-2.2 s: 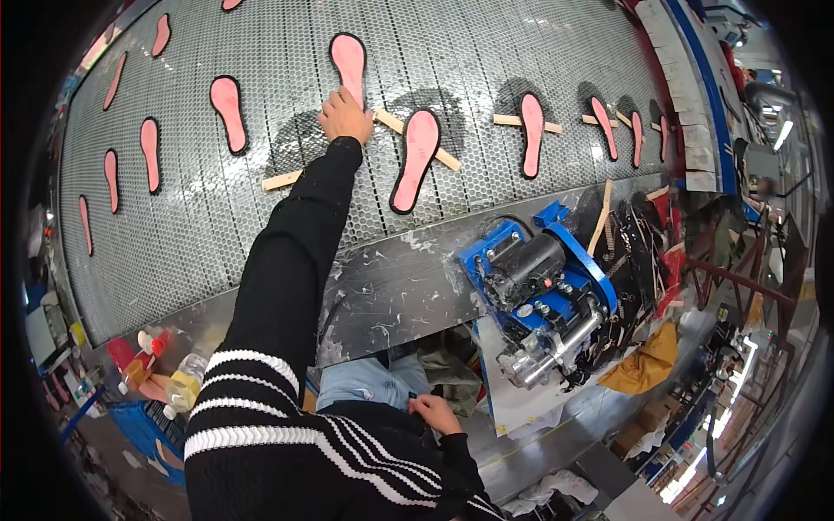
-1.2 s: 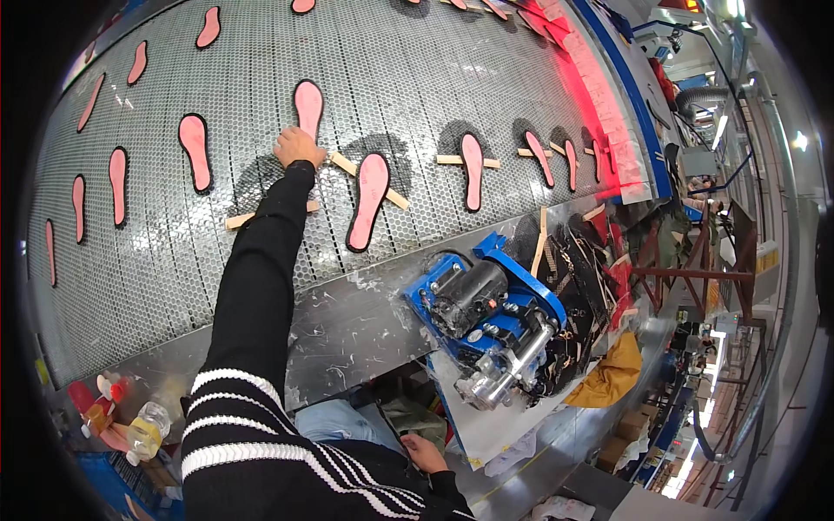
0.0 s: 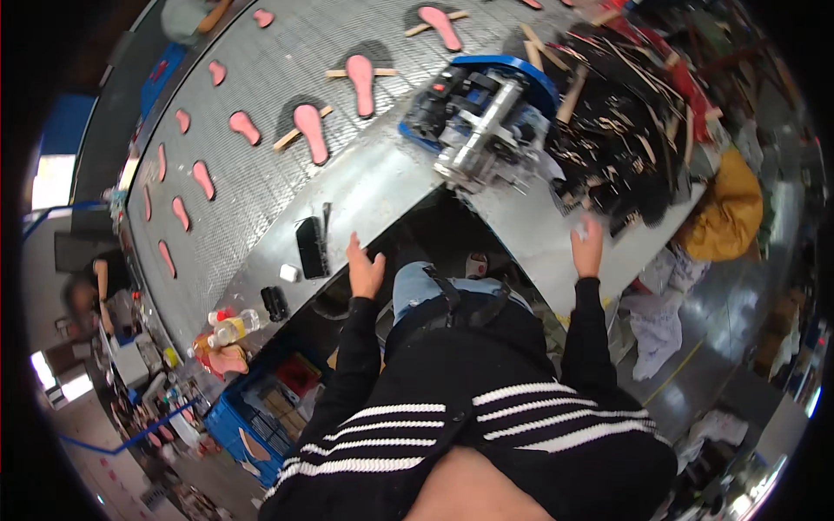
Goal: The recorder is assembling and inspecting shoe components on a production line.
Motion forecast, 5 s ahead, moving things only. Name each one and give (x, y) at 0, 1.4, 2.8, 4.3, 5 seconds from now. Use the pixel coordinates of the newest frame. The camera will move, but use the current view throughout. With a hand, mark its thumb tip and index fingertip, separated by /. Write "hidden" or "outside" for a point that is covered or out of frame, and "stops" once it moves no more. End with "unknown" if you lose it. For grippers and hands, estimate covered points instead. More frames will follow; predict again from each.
black mesh shoe upper with chain strap: (582, 202) (577, 255) (470, 221) (421, 191) (426, 239)
left hand: (379, 256)/(352, 234) (536, 259)/(536, 238) (462, 195)/(461, 211) (396, 217)/(418, 204) (428, 274)/(449, 243)
right hand: (573, 232)/(582, 218) (601, 259)/(603, 245) (480, 212)/(480, 217) (476, 218)/(471, 213) (490, 234)/(483, 181)

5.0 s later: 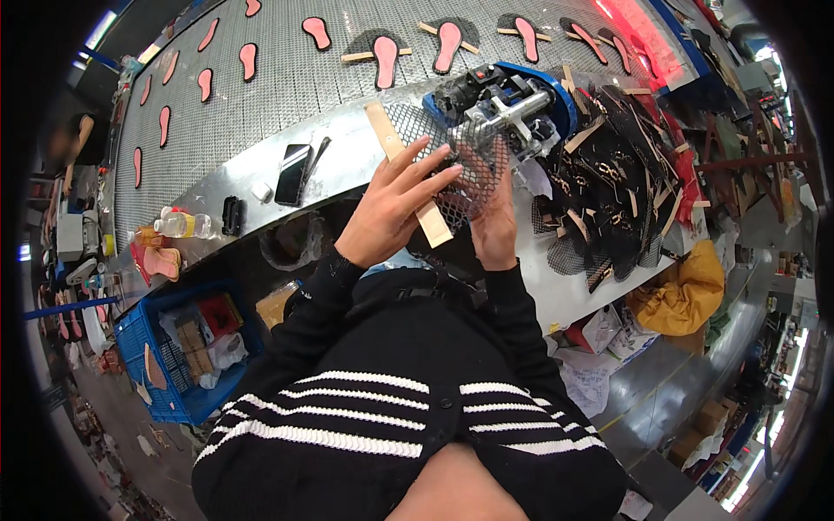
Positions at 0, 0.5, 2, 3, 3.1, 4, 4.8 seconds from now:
black mesh shoe upper with chain strap: (437, 163) (411, 118) (404, 109) (466, 197) (465, 202) (455, 175) (447, 185)
left hand: (421, 201)/(459, 170) (402, 172)/(427, 126) (382, 165)/(398, 124) (444, 177)/(441, 174) (454, 185)/(444, 182) (434, 148)/(426, 156) (430, 204)/(446, 205)
right hand: (494, 183)/(498, 145) (551, 158)/(491, 103) (442, 182)/(442, 173) (466, 230)/(472, 221) (461, 242)/(467, 238) (461, 198)/(461, 200) (461, 182)/(456, 183)

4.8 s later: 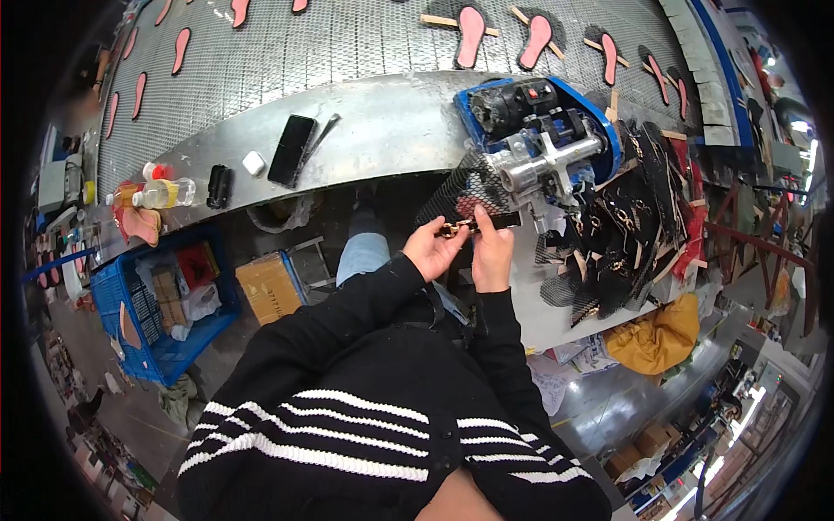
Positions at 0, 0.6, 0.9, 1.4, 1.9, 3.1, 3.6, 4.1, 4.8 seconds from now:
black mesh shoe upper with chain strap: (463, 202) (424, 150) (315, 43) outside (414, 22) stops
black mesh shoe upper with chain strap: hidden hidden hidden hidden hidden (585, 299) (575, 300) (591, 315) (531, 322)
left hand: (440, 218)/(457, 222) (410, 188)/(429, 191) (301, 105)/(310, 97) (361, 46)/(354, 29) outside (375, 215)/(383, 175) (400, 238)/(416, 201) (399, 243)/(422, 211) (523, 304)/(524, 297)
right hand: (482, 211)/(475, 211) (446, 157)/(427, 165) (354, 157)/(353, 148) (367, 183)/(365, 184) (378, 245)/(377, 245) (564, 295)/(566, 312) (560, 293)/(552, 299) (588, 326)/(590, 330) (563, 334)/(562, 329)

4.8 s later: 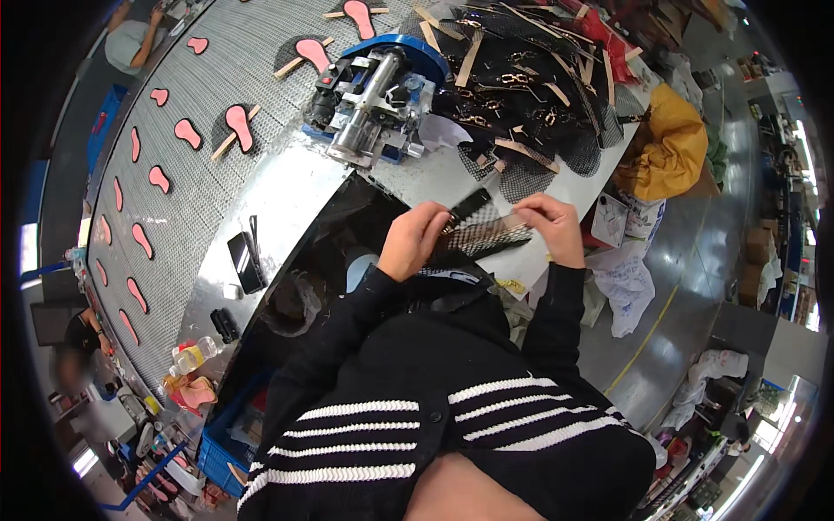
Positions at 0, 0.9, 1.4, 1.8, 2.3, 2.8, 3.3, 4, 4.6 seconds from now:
black mesh shoe upper with chain strap: (477, 229) (384, 194) (365, 193) (342, 201) (392, 204) (366, 189) (364, 201) (300, 214) (158, 234)
left hand: (448, 221)/(447, 215) (372, 194)/(371, 202) (346, 176)/(348, 184) (323, 200)/(330, 204) (373, 188)/(371, 194) (335, 170)/(343, 180) (349, 216)/(363, 216) (295, 240)/(307, 236) (158, 246)/(155, 232)
right hand: (522, 213)/(517, 211) (387, 193)/(392, 193) (372, 177)/(376, 184) (373, 189)/(374, 192) (417, 228)/(415, 225) (394, 194)/(392, 195) (399, 172)/(393, 181) (315, 206)/(318, 206) (259, 260)/(255, 251)

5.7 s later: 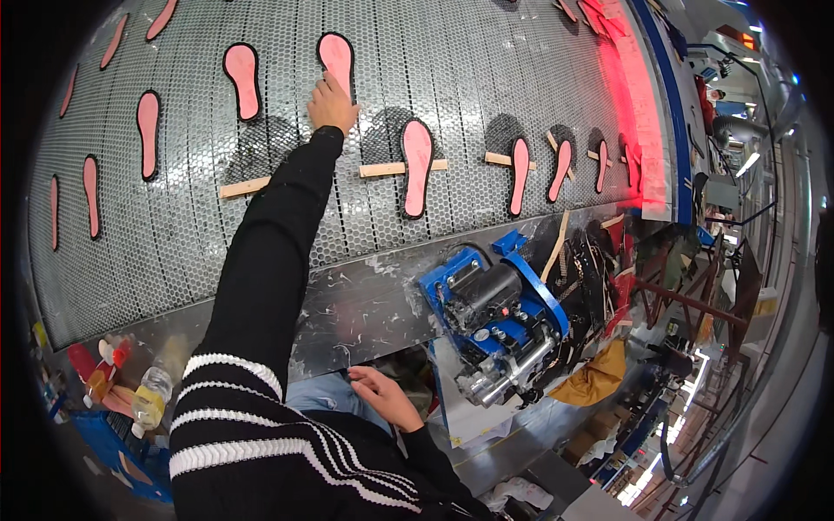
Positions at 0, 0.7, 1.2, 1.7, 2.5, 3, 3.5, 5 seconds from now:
pink insole with black edge: (336, 68) (268, 201) (346, 292) stops
black mesh shoe upper with chain strap: (509, 384) (509, 384) (509, 384) (515, 382) (456, 401) (450, 392) (430, 375) (294, 371)
left hand: (355, 100)/(326, 71) (287, 239)/(250, 208) (382, 387)/(380, 368) (409, 409)/(417, 397) (453, 401)/(445, 394) (450, 381)/(445, 385) (420, 362)/(419, 365) (289, 402)/(294, 397)
right hand: (355, 387)/(352, 370) (354, 404)/(346, 386) (491, 393)/(492, 386) (515, 390)/(516, 395) (461, 413)/(457, 407) (461, 402)/(455, 398) (459, 392)/(452, 389) (378, 425)/(372, 426)

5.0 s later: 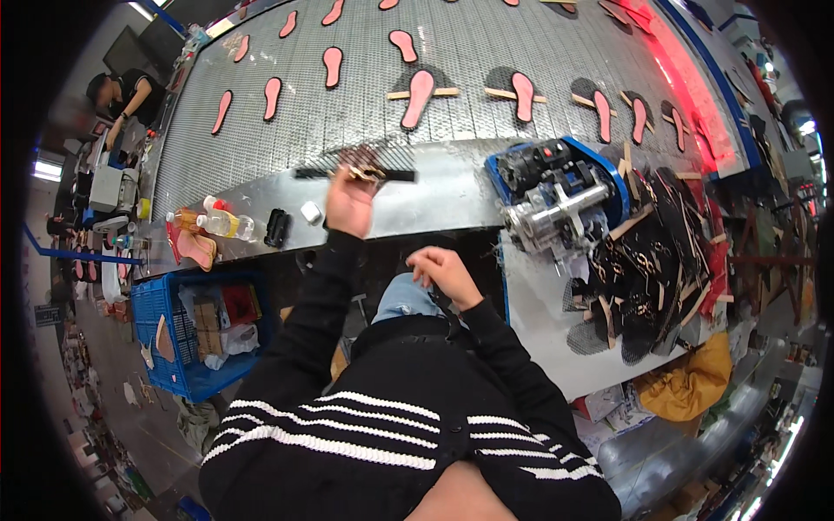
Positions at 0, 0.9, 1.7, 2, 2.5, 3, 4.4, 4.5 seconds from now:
pink insole with black edge: (404, 46) (404, 46) (364, 58) (372, 99) (419, 126) stops
black mesh shoe upper with chain strap: (358, 163) (375, 103) stops
black mesh shoe upper with chain strap: (593, 330) (593, 330) (593, 330) (593, 330) (593, 330) (588, 328) (627, 334) (629, 338)
left hand: (343, 168)/(349, 164) (407, 86)/(399, 67) (381, 111)/(350, 95) (388, 146)/(356, 127) (437, 255)/(433, 219) (440, 279)/(448, 254) (466, 317)/(483, 297) (467, 317)/(482, 298)
right hand: (416, 259)/(411, 267) (427, 240)/(425, 243) (425, 251)/(428, 250) (436, 272)/(437, 268) (577, 353)/(581, 352) (589, 334)/(602, 333) (599, 340)/(615, 331) (607, 347)/(615, 339)

